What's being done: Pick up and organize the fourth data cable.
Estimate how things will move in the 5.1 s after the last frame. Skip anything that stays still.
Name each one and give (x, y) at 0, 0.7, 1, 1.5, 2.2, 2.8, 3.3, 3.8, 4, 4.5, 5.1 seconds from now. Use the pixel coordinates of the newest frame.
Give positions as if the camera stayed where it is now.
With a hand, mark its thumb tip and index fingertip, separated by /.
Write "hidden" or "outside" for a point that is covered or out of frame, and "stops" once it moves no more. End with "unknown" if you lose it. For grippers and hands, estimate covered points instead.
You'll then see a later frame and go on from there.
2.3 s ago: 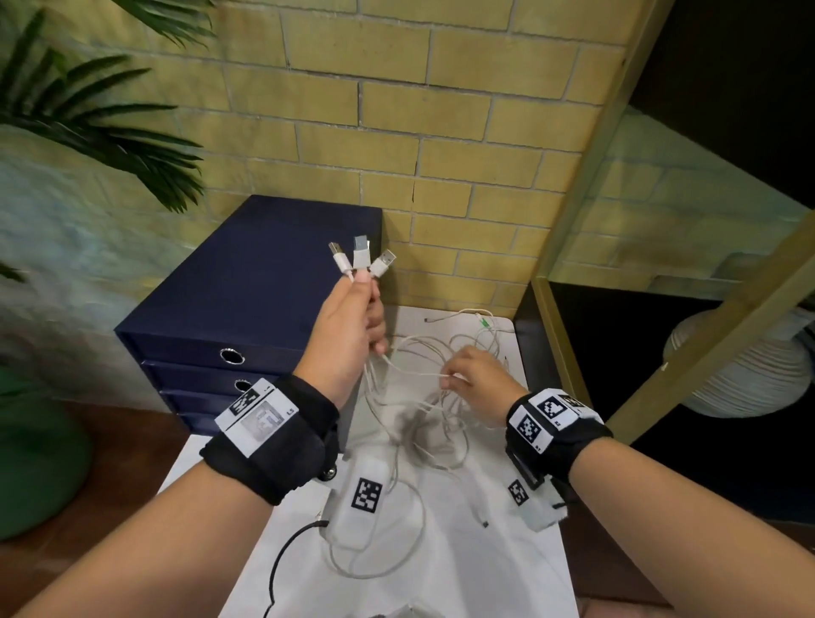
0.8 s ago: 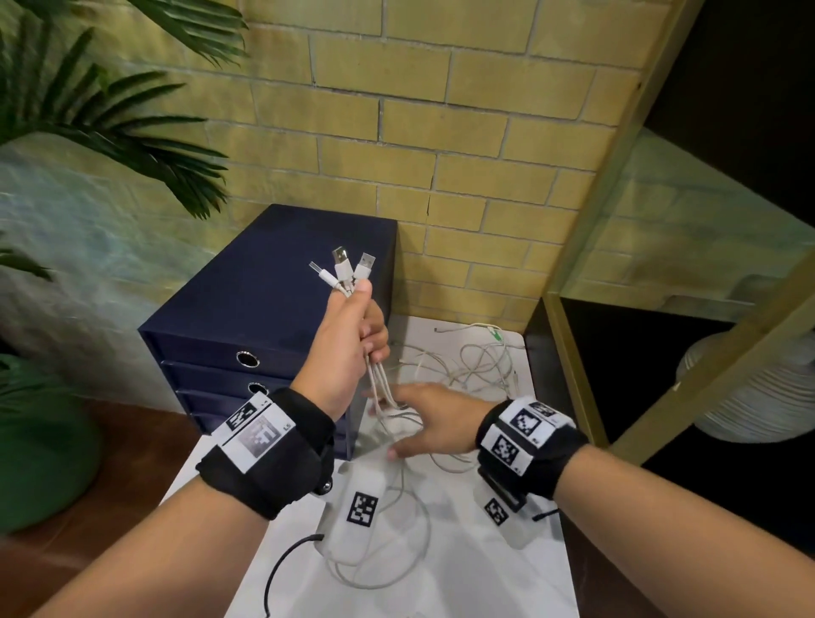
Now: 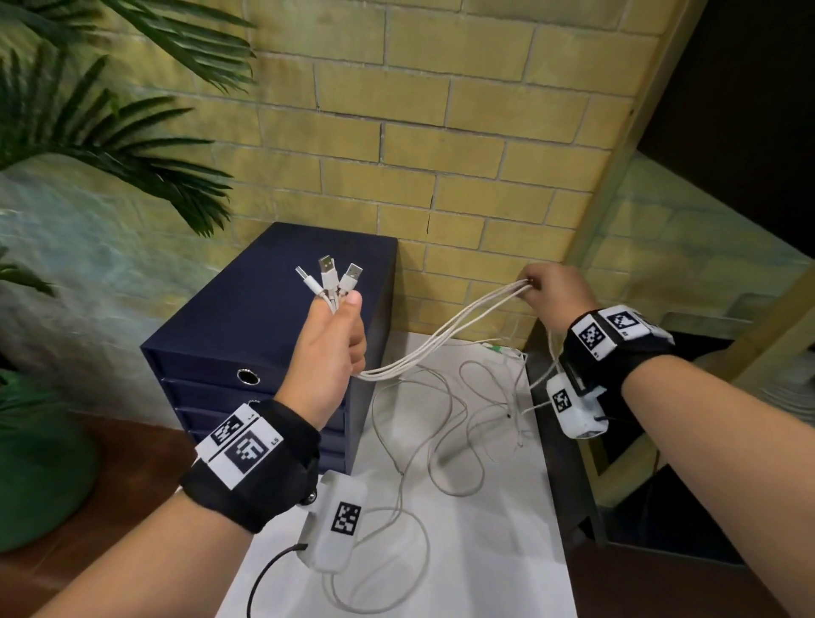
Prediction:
bundle of white data cables: (369, 373) (368, 386) (364, 410) (363, 500) (315, 548) (321, 521) (372, 414) (417, 395) (423, 396) (399, 366) (377, 358)
white data cable: (407, 516) (407, 516) (407, 516) (407, 516) (407, 516) (341, 424) (361, 347) (471, 377) (498, 394) hidden (463, 415)
left hand: (352, 294)/(347, 320) (348, 305)/(350, 326) (342, 316)/(339, 345) (359, 394)/(344, 427) (330, 453)/(313, 484) (338, 436)/(341, 460) (376, 407)/(393, 423) (415, 385)/(433, 427) (420, 392)/(432, 418) (397, 361)/(415, 382) (377, 362)/(389, 379)
right hand: (521, 289)/(517, 292) (517, 327)/(507, 335) (503, 385)/(500, 392) (480, 468)/(467, 466) (362, 523)/(357, 512) (407, 448)/(402, 450) (395, 402)/(400, 371) (413, 397)/(405, 356) (417, 402)/(408, 345) (409, 440)/(409, 444) (476, 360)/(471, 365)

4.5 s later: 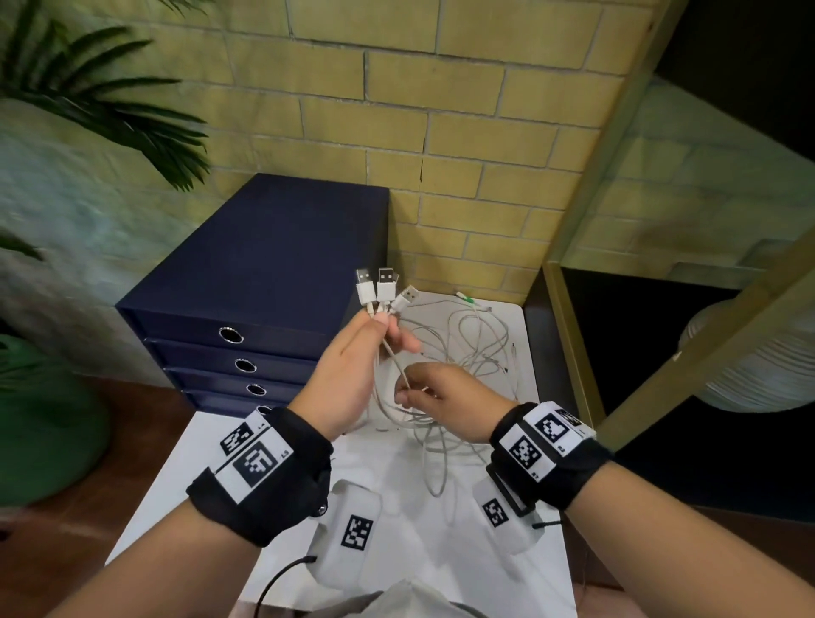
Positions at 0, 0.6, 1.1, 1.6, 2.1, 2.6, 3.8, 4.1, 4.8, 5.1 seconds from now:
bundle of white data cables: (382, 319) (357, 311) (343, 288) (325, 276) (322, 275) (338, 326) (360, 338) (353, 354) (351, 460) (334, 465)
white data cable: (402, 380) (419, 343) (438, 342) (464, 324) (511, 306) hidden hidden hidden hidden hidden
left hand: (380, 314)/(399, 335) (358, 315)/(369, 331) (342, 288)/(358, 306) (328, 284)/(343, 298) (327, 279)/(340, 297) (334, 249)/(337, 273) (321, 248)/(316, 280) (308, 255)/(296, 292) (342, 349)/(330, 378) (342, 378)/(331, 404)
right hand: (398, 395)/(398, 399) (469, 314)/(465, 319) (502, 334)/(496, 344) (530, 314)/(515, 311) (528, 296)/(524, 275) (374, 436)/(358, 347) (547, 174)/(541, 179) (533, 276)/(524, 276) (497, 439)/(479, 437) (417, 405)/(407, 391)

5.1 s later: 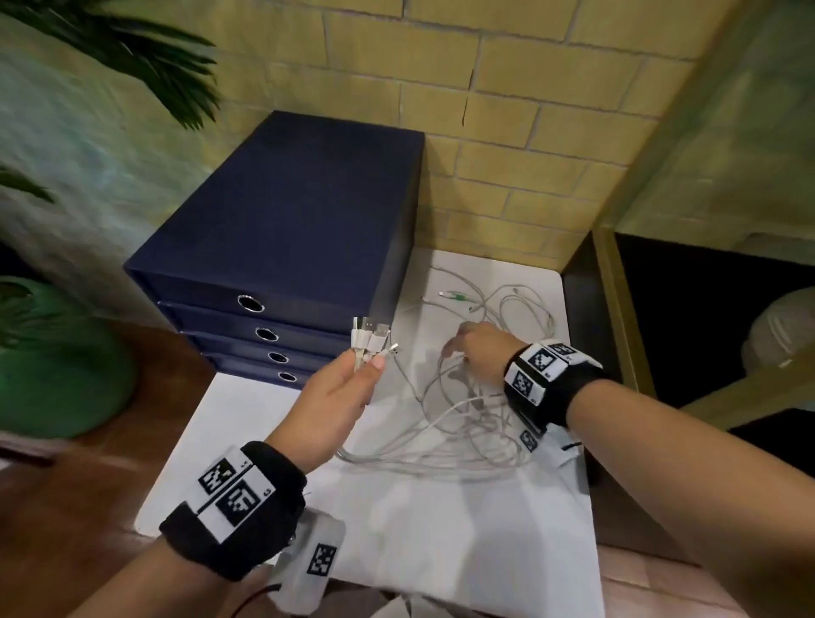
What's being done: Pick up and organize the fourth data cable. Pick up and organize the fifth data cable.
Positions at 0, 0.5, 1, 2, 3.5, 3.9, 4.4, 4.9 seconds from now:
bundle of white data cables: (369, 452) (367, 450) (373, 445) (445, 334) (422, 268) (406, 254) (397, 272) (349, 240)
white data cable: (427, 389) (424, 360) (422, 333) hidden hidden hidden hidden (581, 426)
left hand: (379, 354)/(367, 385) (388, 360)/(385, 396) (390, 359)/(384, 390) (457, 339)/(454, 368) (433, 270)/(458, 300) (413, 256)/(428, 294) (406, 267)/(413, 306) (358, 233)/(370, 272)
right hand: (454, 377)/(443, 359) (424, 380)/(415, 377) (436, 338)/(424, 335) (478, 315)/(500, 309) (433, 377)/(438, 404) (510, 312)/(501, 328) (642, 108)/(624, 108) (582, 343)/(572, 334)

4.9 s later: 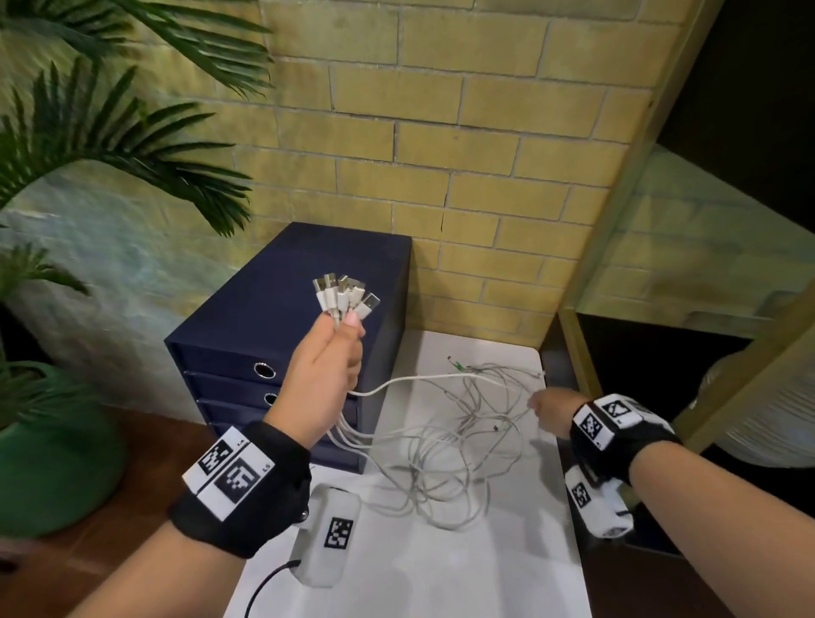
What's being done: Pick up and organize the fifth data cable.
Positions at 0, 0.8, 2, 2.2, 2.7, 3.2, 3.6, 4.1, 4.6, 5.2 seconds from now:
bundle of white data cables: (344, 319) (370, 407) (379, 462) (376, 460) (382, 458) (388, 461) (385, 454) (390, 436) (349, 386) (333, 389)
thin white data cable: hidden hidden hidden hidden (507, 488) (507, 454) (519, 422) (505, 283) (535, 232) (456, 282)
left hand: (350, 314)/(358, 340) (350, 313)/(347, 340) (375, 364)/(374, 390) (379, 373)/(377, 401) (385, 386)/(373, 416) (393, 386)/(378, 419) (386, 378)/(385, 404) (387, 333)/(393, 355) (346, 269)/(355, 294) (332, 267)/(342, 294)
right hand: (543, 410)/(536, 404) (459, 396)/(474, 403) (492, 438)/(489, 442) (477, 387)/(462, 395) (528, 435)/(529, 423) (520, 452)/(524, 460) (541, 417)/(534, 412) (558, 247)/(558, 234) (588, 209)/(568, 191) (518, 245)/(518, 227)

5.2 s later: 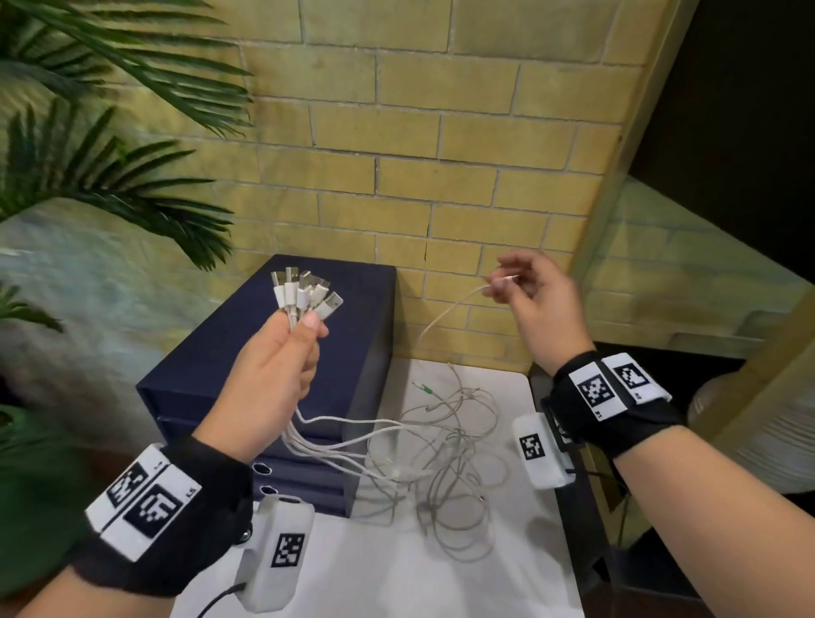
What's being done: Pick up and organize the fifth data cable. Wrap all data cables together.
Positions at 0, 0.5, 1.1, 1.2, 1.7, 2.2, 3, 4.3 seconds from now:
bundle of white data cables: (312, 440) (359, 443) (366, 425) (360, 428) (324, 443) (319, 453) (298, 445) (387, 369)
thin white data cable: (439, 319) (398, 360) (388, 376) (390, 381) (435, 389) (438, 329) (401, 389) hidden
left hand: (310, 310)/(321, 338) (375, 318)/(396, 336) (373, 313)/(387, 343) (359, 312)/(374, 344) (318, 303)/(304, 346) (318, 312)/(305, 355) (272, 300)/(272, 345) (330, 369)/(298, 353)
right hand: (499, 280)/(498, 263) (396, 313)/(399, 300) (380, 385)/(384, 373) (385, 396)/(393, 413) (516, 371)/(508, 383) (554, 246)/(542, 251) (534, 344)/(510, 344) (453, 325)/(489, 366)

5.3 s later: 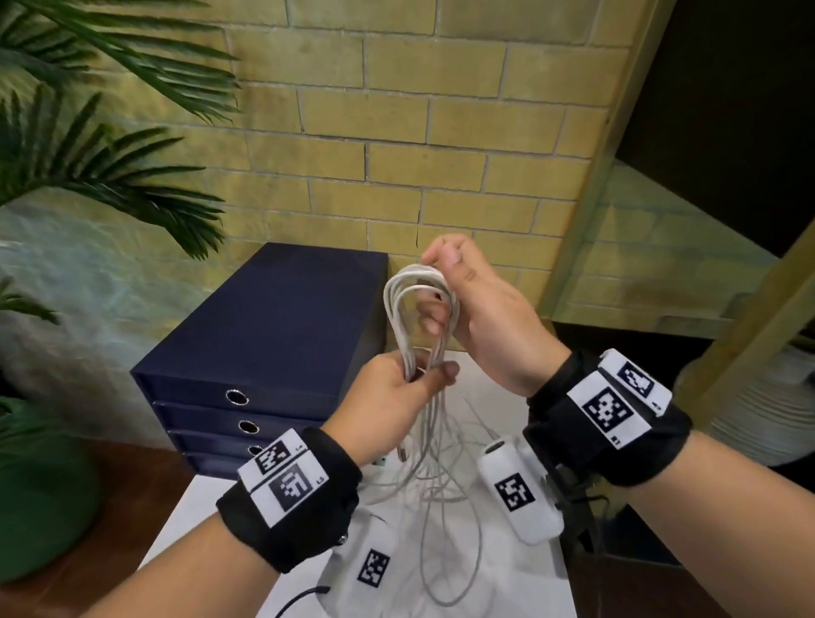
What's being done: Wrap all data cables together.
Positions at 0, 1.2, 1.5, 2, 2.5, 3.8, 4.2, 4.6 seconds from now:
bundle of white data cables: (420, 357) (292, 250) (323, 263) (380, 315) (403, 321) (417, 374) (410, 368) (378, 346)
left hand: (452, 361)/(442, 383) (284, 208)/(301, 247) (323, 230)/(335, 266) (393, 298)/(393, 322) (405, 337)/(398, 349) (451, 381)/(427, 398) (438, 362)/(414, 385) (399, 319)/(399, 349)
right hand: (444, 241)/(421, 265) (495, 367)/(504, 379) (514, 347)/(502, 330) (403, 258)/(419, 198) (398, 260)/(401, 275) (380, 268)/(407, 282) (389, 257)/(408, 267) (384, 354)/(372, 347)

